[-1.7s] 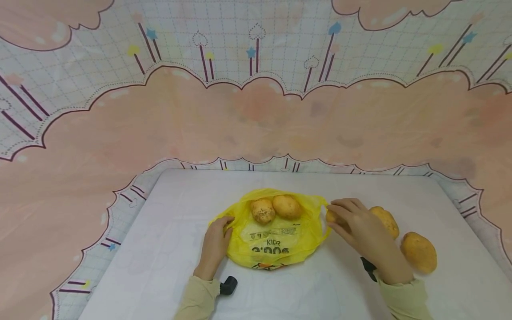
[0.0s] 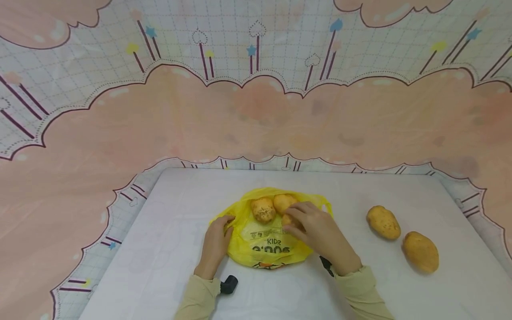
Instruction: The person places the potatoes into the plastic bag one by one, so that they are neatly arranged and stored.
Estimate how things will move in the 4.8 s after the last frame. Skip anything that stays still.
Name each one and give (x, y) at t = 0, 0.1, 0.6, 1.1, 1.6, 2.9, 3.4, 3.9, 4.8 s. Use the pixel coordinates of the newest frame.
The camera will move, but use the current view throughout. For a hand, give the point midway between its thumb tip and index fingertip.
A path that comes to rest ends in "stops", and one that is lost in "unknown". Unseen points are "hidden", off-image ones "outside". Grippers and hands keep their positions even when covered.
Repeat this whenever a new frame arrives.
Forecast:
yellow-brown potato: (298, 223) (295, 224) (283, 229) (278, 233) (274, 235) stops
right hand: (279, 221) (276, 221) (263, 227) (258, 231) (254, 235) (253, 234) (264, 232) (275, 232) (298, 232)

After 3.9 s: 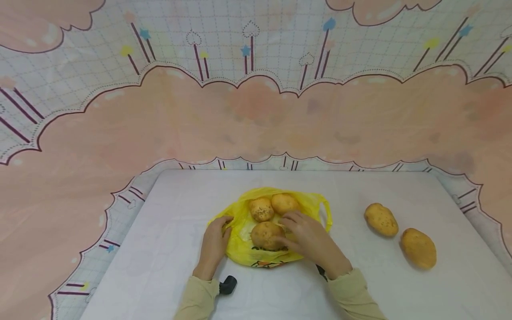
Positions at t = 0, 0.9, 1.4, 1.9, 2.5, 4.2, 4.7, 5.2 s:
yellow-brown potato: (382, 220) (382, 220) (382, 220) (382, 220) (382, 220) (379, 219) (375, 217) (363, 212)
right hand: (272, 232) (295, 231) (308, 229) (322, 226) (343, 217) (362, 216) (358, 214) (347, 211)

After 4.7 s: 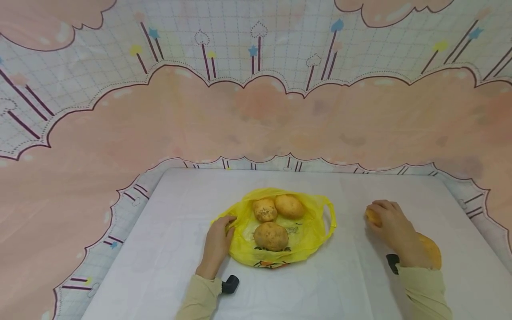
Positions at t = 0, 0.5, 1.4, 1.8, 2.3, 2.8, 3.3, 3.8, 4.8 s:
yellow-brown potato: (380, 220) (368, 214) (345, 209) (331, 208) (317, 214) (305, 221) (297, 230) stops
right hand: (362, 216) (351, 213) (329, 208) (316, 211) (302, 216) (291, 224) (283, 232) stops

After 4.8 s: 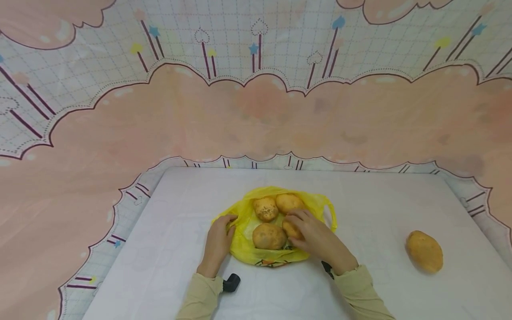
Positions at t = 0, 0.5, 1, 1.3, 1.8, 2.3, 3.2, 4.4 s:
right hand: (281, 230) (283, 228) (298, 226) (308, 225) (329, 224) (353, 221) (398, 225) (406, 234)

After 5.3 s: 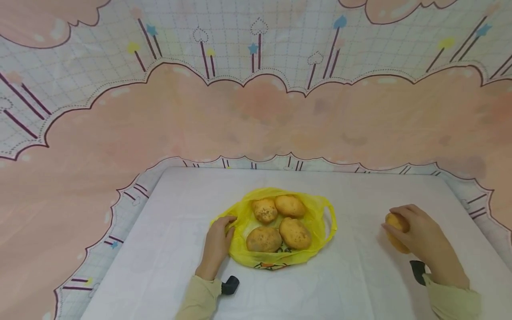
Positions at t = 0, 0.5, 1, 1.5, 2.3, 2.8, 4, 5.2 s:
yellow-brown potato: (401, 233) (378, 223) (354, 213) (334, 208) (309, 204) (292, 207) (276, 213) (274, 218)
right hand: (380, 219) (358, 210) (337, 202) (316, 200) (292, 198) (275, 204) (258, 209) (260, 211)

